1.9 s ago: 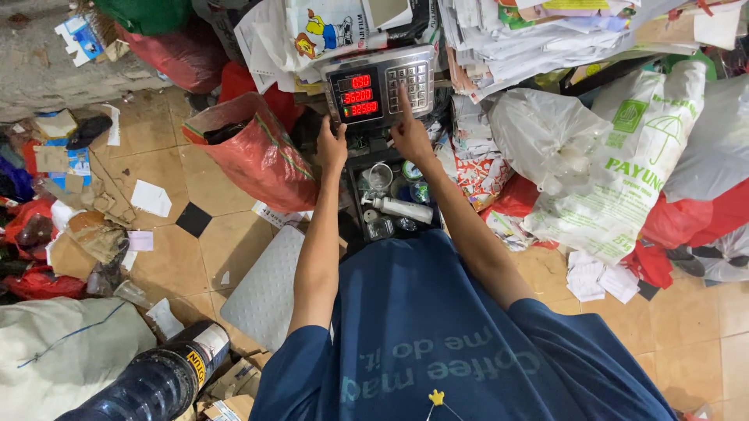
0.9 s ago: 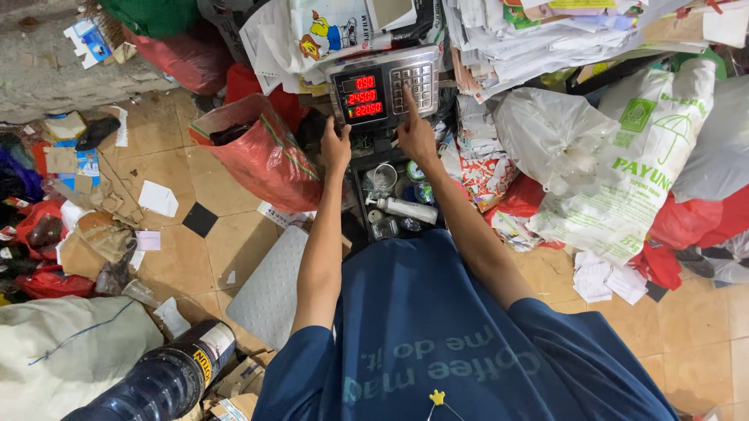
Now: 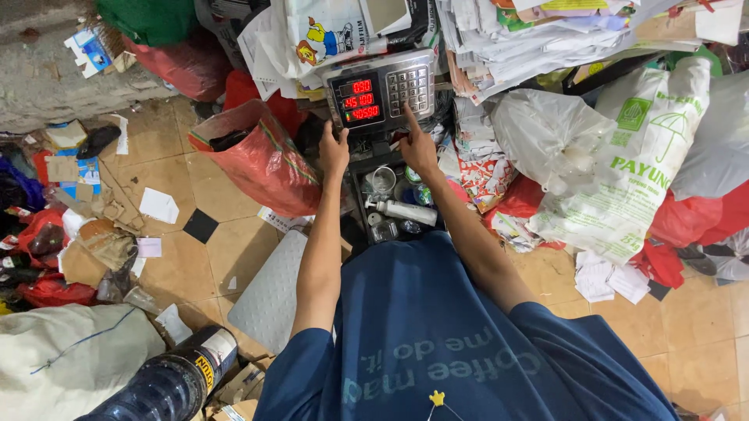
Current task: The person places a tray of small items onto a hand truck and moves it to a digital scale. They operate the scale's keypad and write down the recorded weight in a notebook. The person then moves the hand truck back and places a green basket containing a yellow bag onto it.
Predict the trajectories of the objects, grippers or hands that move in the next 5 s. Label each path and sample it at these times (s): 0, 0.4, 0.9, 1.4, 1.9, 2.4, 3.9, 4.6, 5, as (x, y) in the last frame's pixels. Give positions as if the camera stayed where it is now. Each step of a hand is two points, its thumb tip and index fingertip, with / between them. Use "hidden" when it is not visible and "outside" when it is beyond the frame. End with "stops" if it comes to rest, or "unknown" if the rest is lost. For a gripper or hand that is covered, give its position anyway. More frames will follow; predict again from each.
right hand: (405, 139)/(409, 101) (412, 129)/(418, 89) (412, 122)/(416, 81) (420, 117)/(427, 72) (407, 135)/(409, 97) (403, 128)/(404, 87) (405, 138)/(405, 100) (405, 123)/(407, 84) (404, 144)/(404, 107)

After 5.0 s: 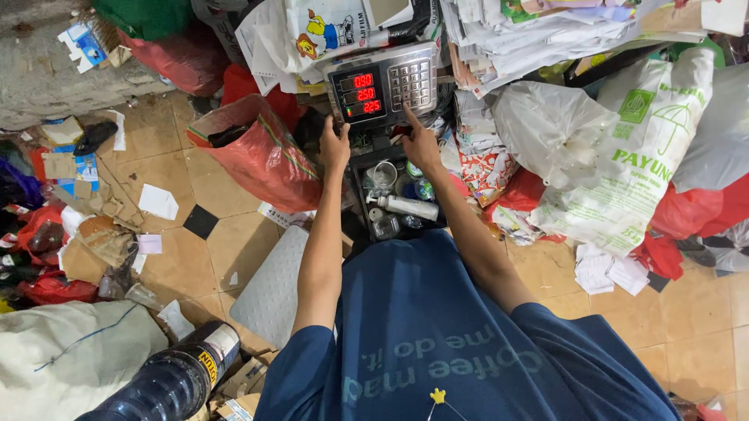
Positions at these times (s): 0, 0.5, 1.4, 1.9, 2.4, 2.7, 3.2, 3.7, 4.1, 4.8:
small lined notebook with grey cover: (387, 12) (387, 12) (394, 140) (396, 191) (382, 220) (393, 217) (447, 205) (502, 243) (495, 246) (479, 255)
blue pencil: hidden hidden hidden hidden hidden (394, 208) (444, 196) (490, 218) (506, 220) (507, 275)
right hand: (406, 137)/(406, 100) (412, 111)/(419, 73) (444, 153)/(455, 126) (430, 195)/(435, 168) (401, 238)/(397, 214) (410, 245)/(404, 229) (462, 219)/(458, 206) (501, 212)/(507, 203) (508, 202)/(509, 189) (473, 253)/(483, 258)

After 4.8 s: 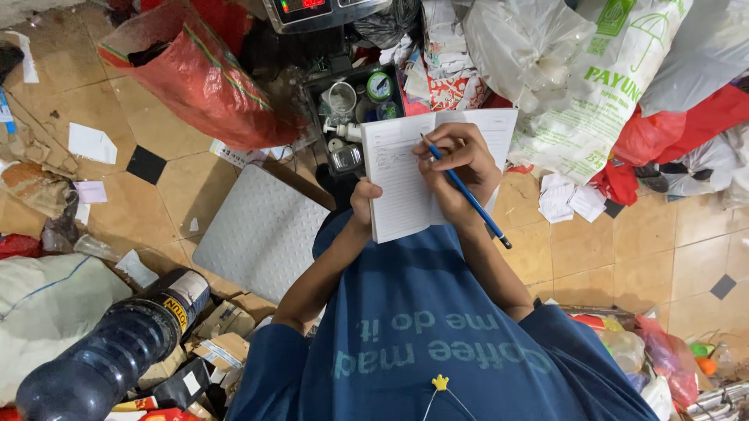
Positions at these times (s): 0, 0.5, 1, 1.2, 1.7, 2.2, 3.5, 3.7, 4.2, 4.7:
small lined notebook with grey cover: (435, 171) (467, 173) (458, 191) (434, 194) (413, 171) (408, 161) (458, 170) (467, 174) (480, 192) (451, 161)
blue pencil: (465, 191) (494, 192) (482, 199) (458, 203) (440, 177) (445, 164) (507, 139) (513, 154) (518, 181) (480, 167)
left hand: (377, 190)/(408, 164) (418, 185)/(444, 165) (410, 183)/(432, 163) (388, 190)/(404, 151) (364, 178)/(378, 137) (356, 173)/(367, 115) (407, 161)/(431, 147) (419, 157)/(441, 155) (446, 175)/(467, 166) (389, 150)/(409, 162)
right hand: (422, 161)/(434, 164) (442, 153)/(459, 159) (422, 171)/(440, 176) (401, 180)/(417, 182) (380, 168)/(398, 165) (375, 161)/(398, 164) (439, 125)/(456, 135) (452, 132)/(467, 143) (466, 143)/(480, 159) (417, 152)/(440, 161)

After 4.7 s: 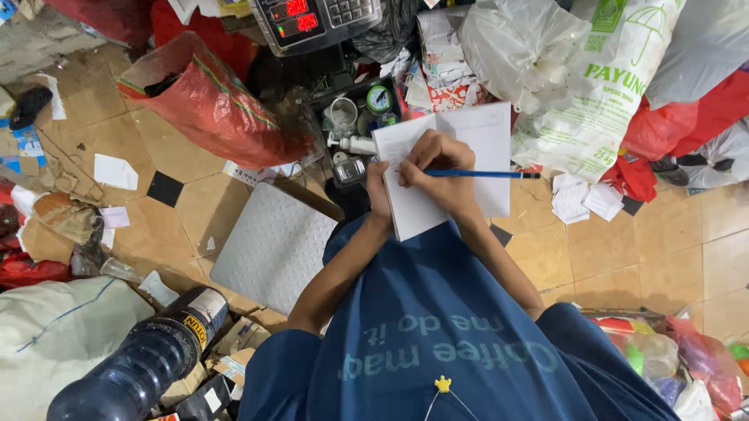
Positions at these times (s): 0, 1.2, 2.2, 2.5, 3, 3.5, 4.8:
small lined notebook with grey cover: (442, 168) (435, 178) (432, 179) (431, 182) (427, 180) (430, 180) (422, 185)
blue pencil: (470, 173) (467, 188) (469, 189) (470, 200) (464, 193) (461, 189) (463, 206)
left hand: (382, 162)/(402, 173) (375, 178)/(402, 122) (370, 181)/(400, 147) (371, 184)/(399, 126) (368, 185)/(395, 127) (369, 180)/(399, 168) (364, 214)/(389, 132)
right hand: (402, 162)/(424, 169) (395, 173)/(422, 183) (395, 176)/(420, 186) (394, 174)/(418, 188) (393, 173)/(418, 185) (392, 169)/(416, 183) (394, 187)/(420, 196)

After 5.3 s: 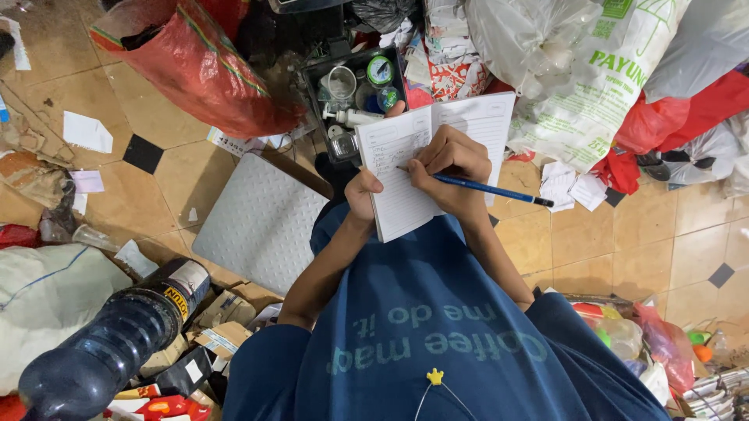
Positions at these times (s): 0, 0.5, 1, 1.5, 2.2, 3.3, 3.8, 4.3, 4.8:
left hand: (371, 193)/(400, 104) (373, 191)/(402, 103) (375, 188)/(404, 102) (373, 186)/(404, 100) (373, 163)/(412, 138) (345, 148)/(406, 133) (346, 151)/(405, 135) (344, 146)/(405, 130) (340, 148)/(400, 129)
right hand: (408, 161)/(435, 173) (412, 160)/(439, 173) (419, 155)/(444, 169) (420, 157)/(444, 171) (431, 157)/(455, 172) (426, 152)/(447, 167) (428, 148)/(450, 165) (432, 145)/(454, 164) (424, 148)/(447, 163)

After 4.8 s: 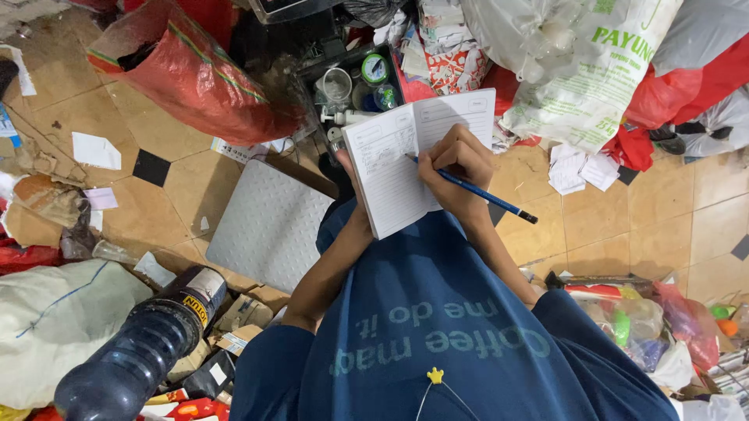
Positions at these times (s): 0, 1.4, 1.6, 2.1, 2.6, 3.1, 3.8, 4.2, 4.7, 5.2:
small lined notebook with grey cover: (419, 159) (417, 158) (416, 158) (399, 148) (393, 154) (356, 139) (360, 37) outside outside outside
blue pencil: (474, 189) (477, 183) (474, 186) (449, 167) (389, 154) hidden hidden hidden hidden hidden
left hand: (337, 155)/(396, 131) (335, 154)/(393, 126) (335, 153)/(392, 126) (334, 135)/(387, 109) (341, 142)/(379, 125) (345, 129)/(341, 111) (355, 36)/(345, 33) outside outside (352, 135)/(341, 130)
right hand: (419, 153)/(443, 168) (426, 148)/(449, 163) (426, 149)/(449, 165) (409, 141)/(427, 140) (432, 124)/(420, 110) (378, 135)/(378, 113) (376, 42)/(386, 22) outside outside (352, 64)/(339, 52)

